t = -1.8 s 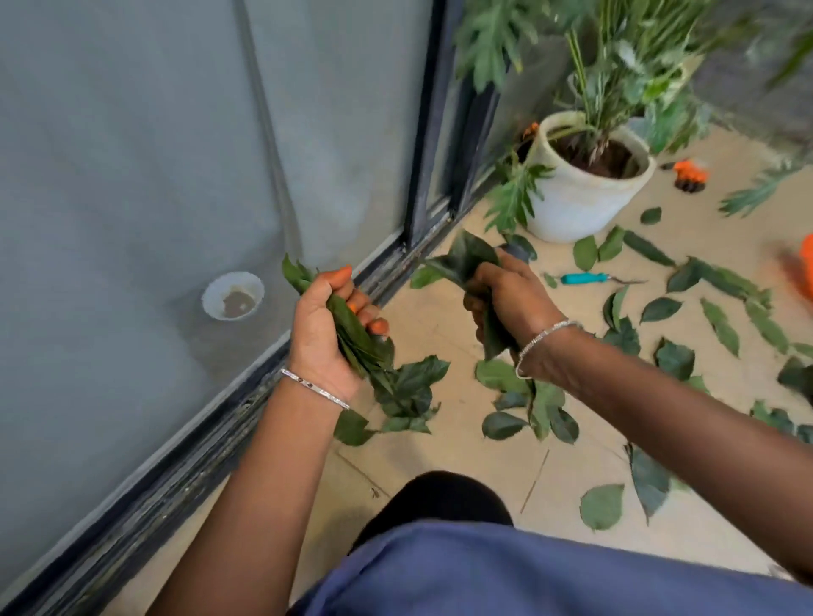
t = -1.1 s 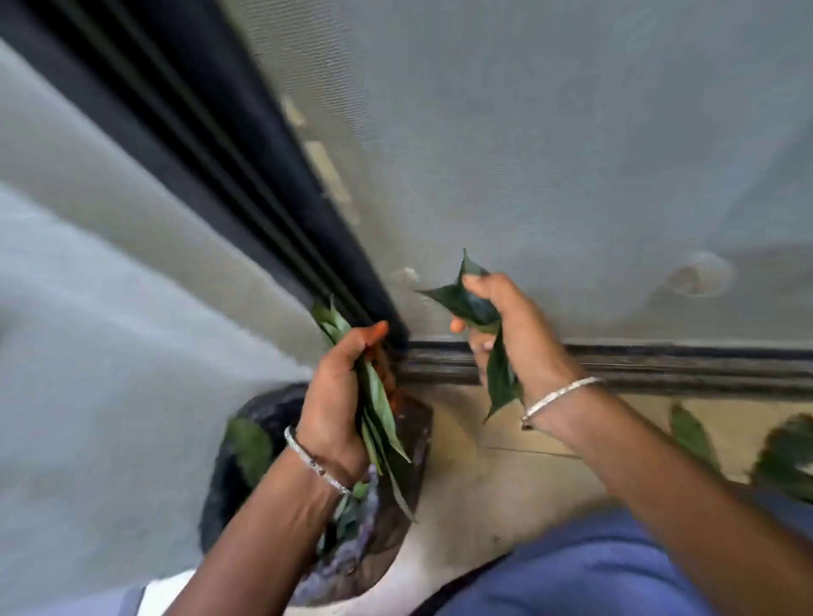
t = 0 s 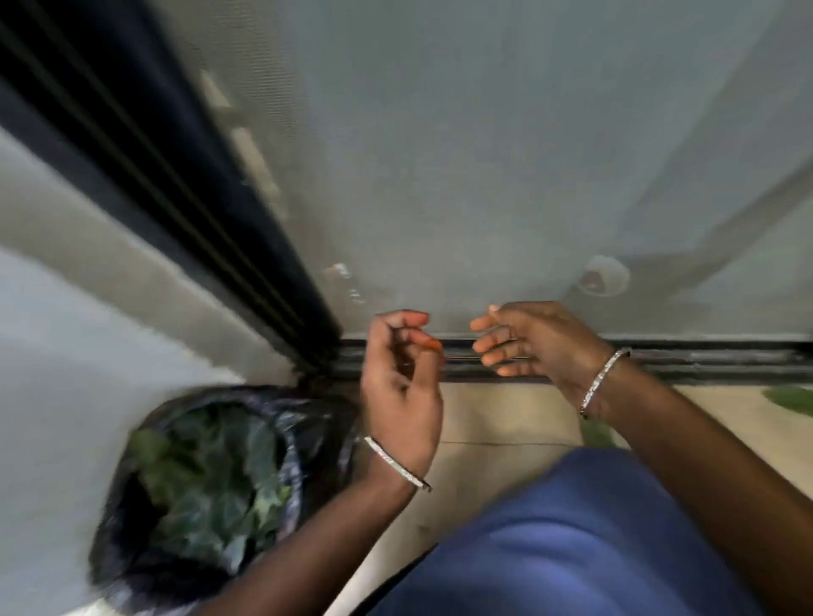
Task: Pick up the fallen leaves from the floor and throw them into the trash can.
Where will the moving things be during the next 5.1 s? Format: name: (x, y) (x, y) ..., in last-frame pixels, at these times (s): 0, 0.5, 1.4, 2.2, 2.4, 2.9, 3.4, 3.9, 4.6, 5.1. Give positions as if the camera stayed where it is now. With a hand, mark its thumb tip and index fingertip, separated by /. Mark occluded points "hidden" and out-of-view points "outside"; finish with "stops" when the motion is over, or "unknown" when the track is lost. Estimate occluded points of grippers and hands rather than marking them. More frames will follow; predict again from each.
small bunch of green leaves: (616, 443) (616, 443) (624, 449) (716, 371) (697, 382) (690, 432) (659, 414) (638, 411) (694, 445) (656, 433)
green leaf: (706, 472) (706, 472) (706, 472) (694, 465) (691, 472) outside hidden hidden hidden hidden
dark oval leaf: hidden (676, 421) (676, 421) (676, 421) (676, 421) (676, 421) (676, 421) (658, 429) hidden hidden
left hand: (424, 345)/(422, 321) (616, 396)/(624, 396) (624, 441)/(620, 434) (749, 336)/(749, 366) (731, 351)/(722, 374) (721, 414)/(743, 426) (693, 391)/(685, 391) (669, 387)/(670, 388) (717, 430)/(730, 445) (686, 404)/(702, 414)
right hand: (489, 309)/(474, 331) outside/(795, 469) outside/(802, 592) (699, 475)/(717, 455) (711, 477)/(720, 467) outside (730, 465)/(723, 451) (674, 430)/(672, 414) (735, 487)/(732, 472) (663, 496)/(674, 489)

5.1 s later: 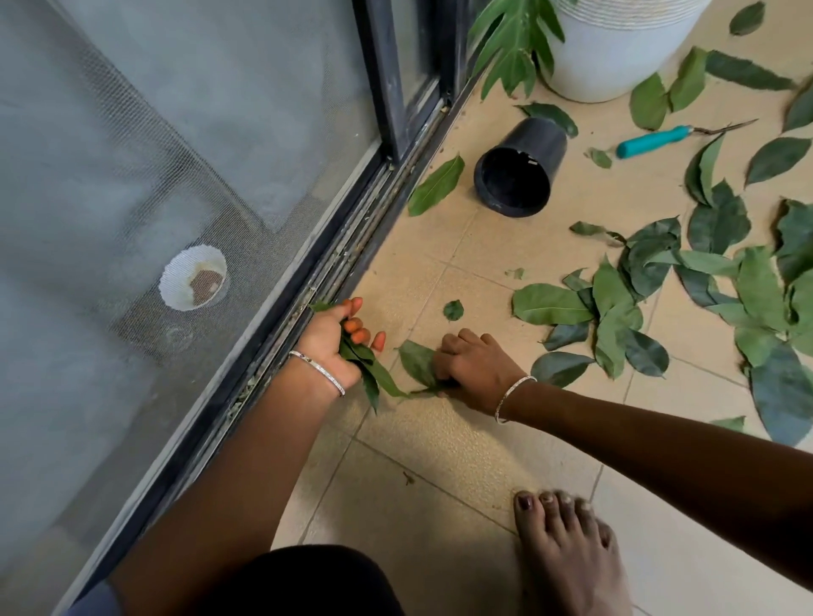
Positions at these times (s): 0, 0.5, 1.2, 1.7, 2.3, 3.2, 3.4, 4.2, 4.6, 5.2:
small bunch of green leaves: (363, 362) (370, 360) (371, 357) (364, 359) (258, 347) hidden hidden hidden hidden hidden
handful of green leaves: (426, 368) (449, 350) (475, 284) (448, 312) (486, 303) hidden hidden hidden hidden hidden
left hand: (353, 307)/(363, 305) (362, 302)/(371, 303) (363, 299)/(372, 301) (354, 301)/(362, 304) (215, 259)/(222, 256) unknown
right hand: (437, 384)/(438, 366) (448, 337)/(445, 331) (483, 293)/(478, 290) (453, 316)/(460, 315) (446, 264)/(484, 259) unknown

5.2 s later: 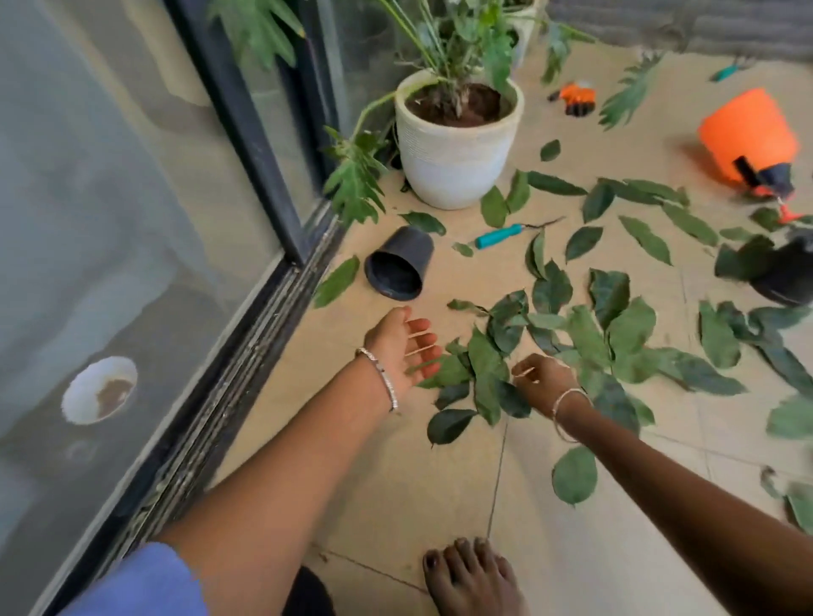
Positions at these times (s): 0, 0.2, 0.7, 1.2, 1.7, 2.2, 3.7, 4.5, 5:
thick stack of green leaves: hidden hidden hidden (460, 355) (428, 392) (442, 381) (409, 372) (409, 363) (415, 364)
small dark leaf: (513, 399) hidden hidden hidden (510, 400) (442, 363) hidden hidden hidden
left hand: (414, 313)/(432, 327) (407, 321)/(429, 339) (421, 331)/(446, 352) (455, 327)/(463, 358) (434, 339)/(450, 349) (458, 303)/(465, 342) (414, 318)/(410, 344) (413, 297)/(436, 341) (410, 316)/(420, 339)
right hand: (520, 383)/(517, 383) (484, 416)/(494, 395) (478, 414)/(496, 396) (470, 369)/(471, 363) (519, 409)/(532, 390) (445, 363)/(445, 353) (476, 345)/(478, 360) (449, 335)/(450, 336) (500, 362)/(497, 359)

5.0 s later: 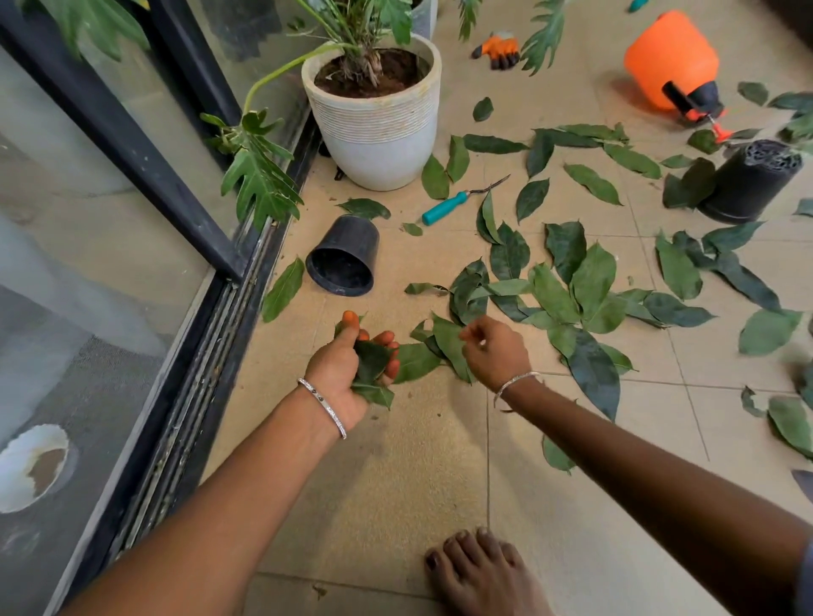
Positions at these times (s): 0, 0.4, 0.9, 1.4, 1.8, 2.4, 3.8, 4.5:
thick stack of green leaves: (370, 365) (359, 366) (371, 367) (334, 376) (300, 384) (349, 374) (408, 367) (439, 372)
light green oval leaf: (415, 362) (415, 362) (415, 362) (415, 362) (378, 365) (349, 328) hidden hidden
light green leaf: (451, 345) (454, 340) (433, 310) hidden hidden hidden hidden hidden
round green leaf: (556, 453) (556, 453) (556, 453) (556, 453) (556, 453) (556, 453) (556, 453) (567, 435)
left hand: (355, 312)/(369, 336) (355, 322)/(377, 327) (365, 286)/(399, 332) (336, 324)/(341, 344) (308, 341)/(319, 345) (345, 290)/(393, 332) (412, 283)/(449, 325) (451, 314)/(459, 345)
right hand: (465, 340)/(462, 337) (472, 366)/(473, 359) (430, 350)/(427, 331) (429, 349)/(423, 348) (403, 370)/(392, 354) (368, 339)/(372, 329) (429, 325)/(436, 321) (543, 438)/(567, 407)

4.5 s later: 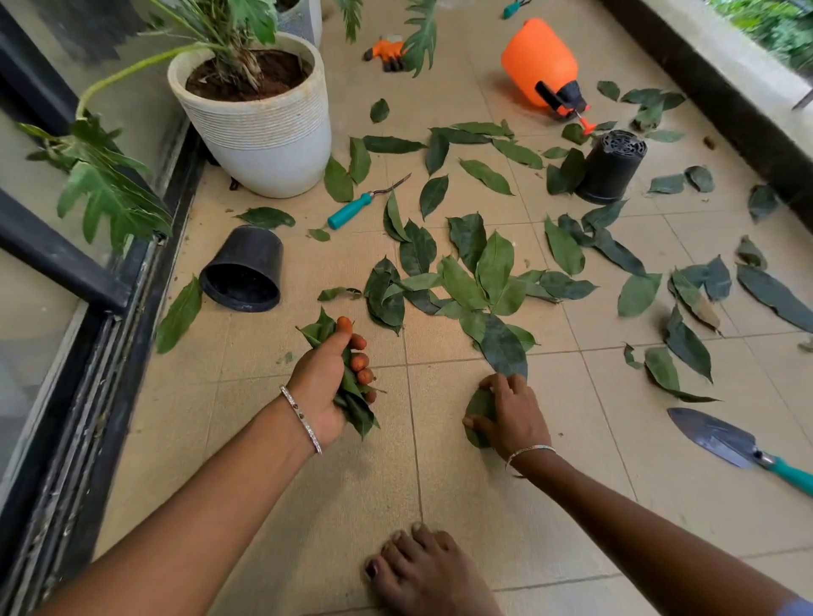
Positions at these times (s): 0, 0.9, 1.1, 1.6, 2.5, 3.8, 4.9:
thick stack of green leaves: (346, 378) (344, 377) (355, 374) (334, 324) (363, 355) (328, 351) (324, 363)
round green leaf: (479, 417) (502, 342) (474, 321) (326, 299) hidden hidden hidden
large dark leaf: (503, 348) (507, 337) (475, 324) (337, 324) hidden hidden hidden
loose bunch of green leaves: hidden hidden hidden hidden (492, 339) (498, 276) (440, 332)
left hand: (352, 318)/(362, 348) (353, 318)/(368, 348) (359, 306)/(377, 341) (352, 285)/(384, 317) (371, 291)/(386, 329) (328, 288)/(353, 326) (327, 301)/(350, 339)
right hand: (465, 422)/(483, 390) (491, 355)/(517, 331) (457, 342)/(498, 289) (362, 378)/(343, 337) (482, 354)/(495, 330) (510, 293)/(507, 290) (427, 352)/(440, 326)

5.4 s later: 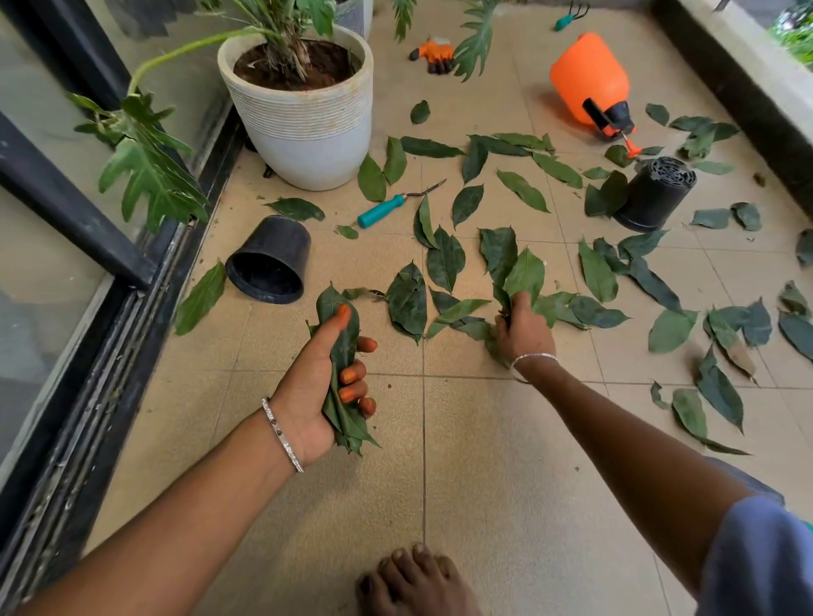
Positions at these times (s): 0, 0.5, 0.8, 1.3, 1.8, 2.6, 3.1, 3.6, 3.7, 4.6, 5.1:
thick stack of green leaves: (342, 372) (340, 372) (326, 375) (71, 397) hidden hidden hidden hidden hidden hidden hidden
loose bunch of green leaves: (511, 311) (474, 341) (478, 329) (355, 288) hidden hidden hidden hidden hidden hidden hidden
left hand: (351, 306)/(370, 349) (347, 305)/(368, 348) (333, 302)/(353, 347) (20, 273)/(111, 332) unknown
right hand: (498, 315)/(510, 311) (475, 348)/(485, 351) (478, 329)/(478, 337) (360, 273)/(328, 275) unknown

